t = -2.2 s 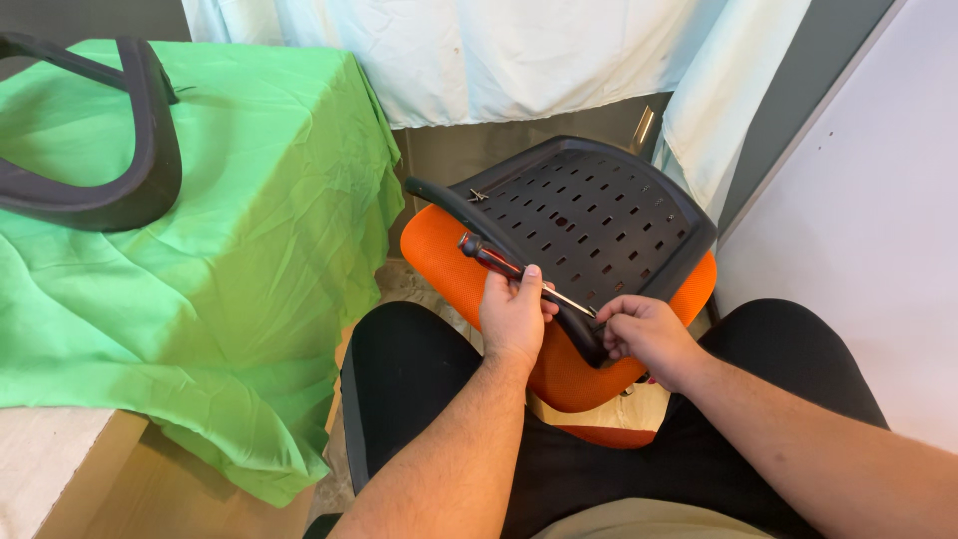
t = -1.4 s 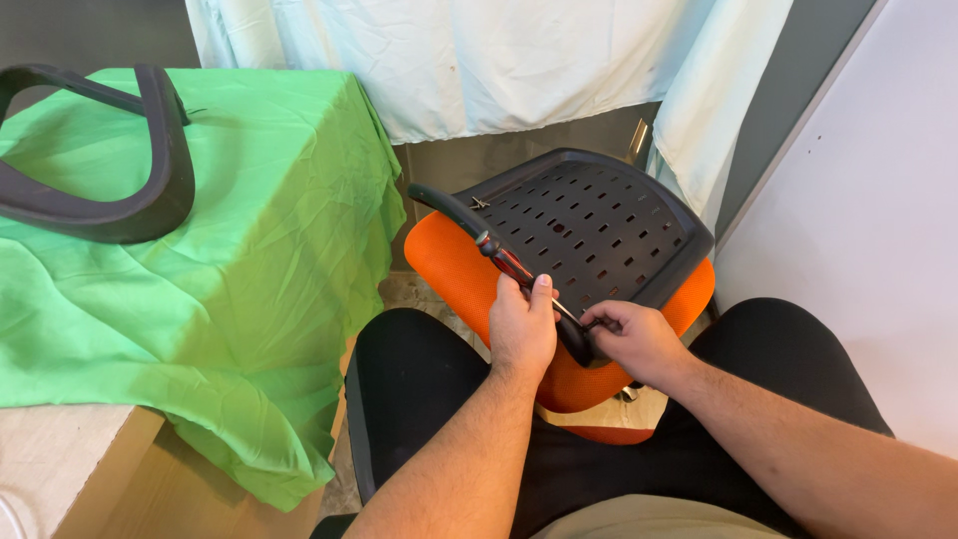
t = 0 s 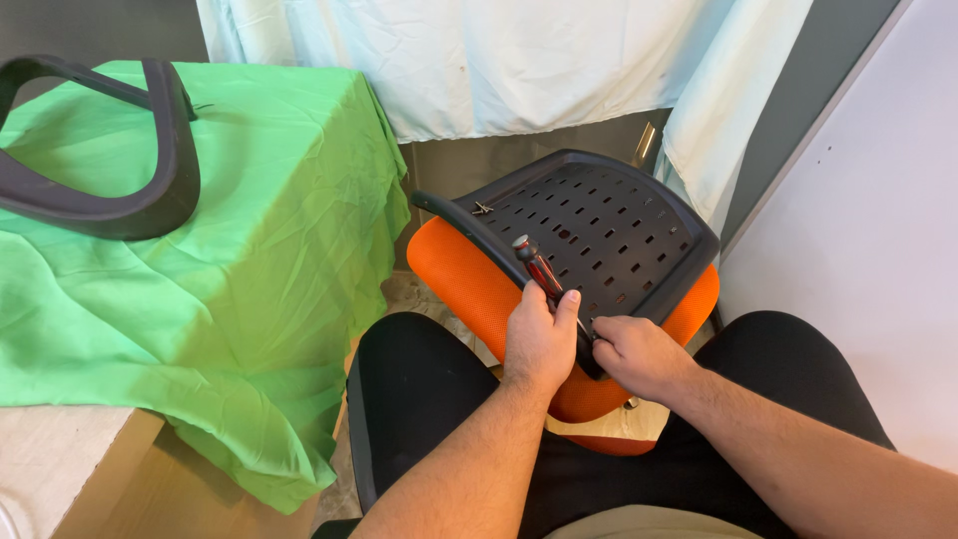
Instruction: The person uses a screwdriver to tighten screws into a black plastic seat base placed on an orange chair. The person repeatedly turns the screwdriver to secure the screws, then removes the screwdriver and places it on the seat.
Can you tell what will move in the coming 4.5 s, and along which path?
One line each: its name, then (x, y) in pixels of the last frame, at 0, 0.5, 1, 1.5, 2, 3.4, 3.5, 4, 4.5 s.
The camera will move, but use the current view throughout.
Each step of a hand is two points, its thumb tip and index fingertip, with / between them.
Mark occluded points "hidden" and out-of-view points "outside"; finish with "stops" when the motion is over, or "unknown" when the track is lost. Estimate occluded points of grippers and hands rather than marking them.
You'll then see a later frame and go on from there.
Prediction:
screwdriver with red and black handle: (549, 284) (555, 284) (556, 287) (557, 284) (558, 286) (564, 288) (564, 287) (596, 290) (661, 273)
left hand: (575, 295)/(561, 301) (582, 296)/(566, 301) (582, 297)/(570, 302) (584, 299)/(569, 299) (584, 299)/(567, 299) (588, 299)/(572, 297) (589, 302)/(571, 302) (617, 307)/(590, 311) (607, 348)/(591, 343)
right hand: (600, 342)/(609, 351) (597, 326)/(603, 339) (601, 331)/(593, 327) (595, 326)/(598, 332) (606, 334)/(599, 330) (607, 322)/(608, 331) (603, 333)/(614, 337) (611, 324)/(602, 292) (642, 297)/(650, 259)

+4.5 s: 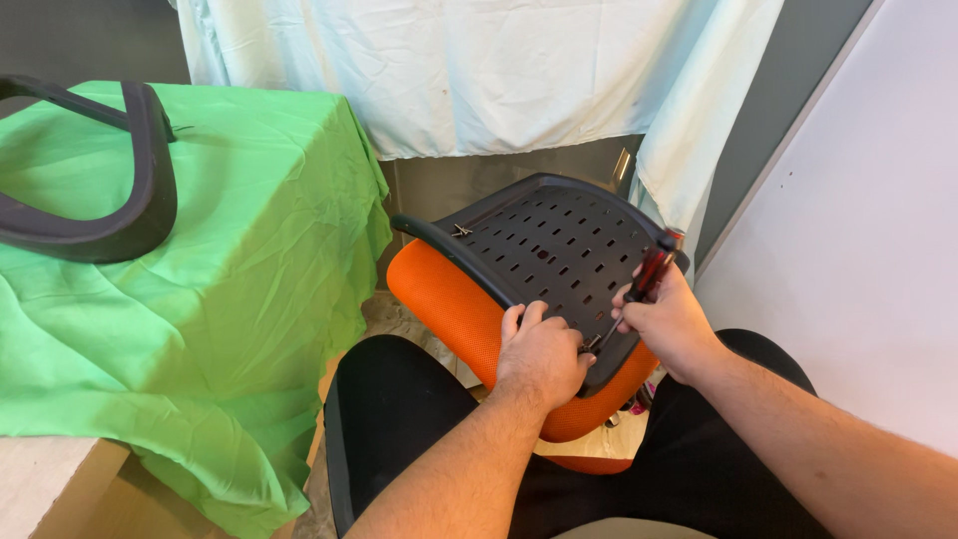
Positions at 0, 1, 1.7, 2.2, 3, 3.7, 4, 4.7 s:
screwdriver with red and black handle: (642, 284) (629, 280) (608, 283) (606, 286) (601, 285) (600, 290) (601, 296) (602, 286)
left hand: (591, 358)/(575, 353) (576, 357)/(576, 358) (576, 358)/(572, 353) (583, 372)/(566, 357) (583, 371)/(566, 359) (576, 366)/(568, 363) (574, 363)/(567, 364) (615, 306)/(594, 289)
right hand: (624, 308)/(631, 271) (612, 275)/(623, 247) (613, 263)/(615, 222) (619, 265)/(602, 218) (614, 257)/(594, 222) (607, 265)/(596, 228) (604, 282)/(600, 243) (611, 246)/(601, 232)

